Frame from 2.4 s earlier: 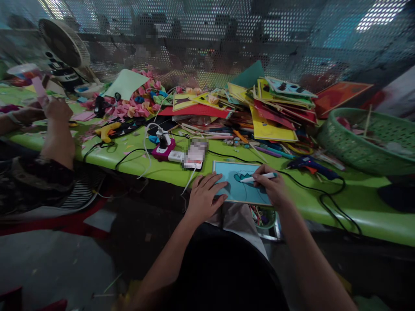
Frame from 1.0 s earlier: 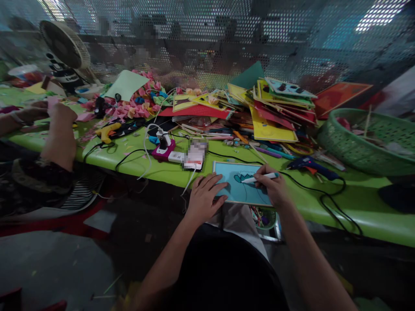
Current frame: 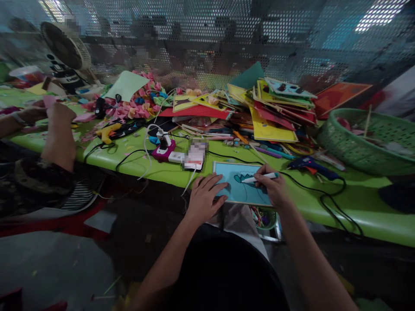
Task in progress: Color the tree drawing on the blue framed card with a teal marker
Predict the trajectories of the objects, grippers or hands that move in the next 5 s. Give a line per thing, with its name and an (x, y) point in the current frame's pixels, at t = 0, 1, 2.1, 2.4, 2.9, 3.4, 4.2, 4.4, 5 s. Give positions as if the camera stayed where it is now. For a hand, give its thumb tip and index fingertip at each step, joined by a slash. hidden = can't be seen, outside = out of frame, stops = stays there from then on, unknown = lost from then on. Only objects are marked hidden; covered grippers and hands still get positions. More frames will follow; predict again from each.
white marker with teal end: (260, 178) (260, 178) (254, 156) (257, 156) (258, 160) stops
left hand: (226, 196)/(228, 185) (226, 196)/(228, 185) (225, 188)/(228, 180) (226, 185)/(228, 180) stops
right hand: (253, 175)/(257, 178) (253, 175)/(257, 178) (249, 155)/(251, 157) (253, 154)/(255, 157) (252, 160)/(255, 163) (250, 158)/(253, 163) stops

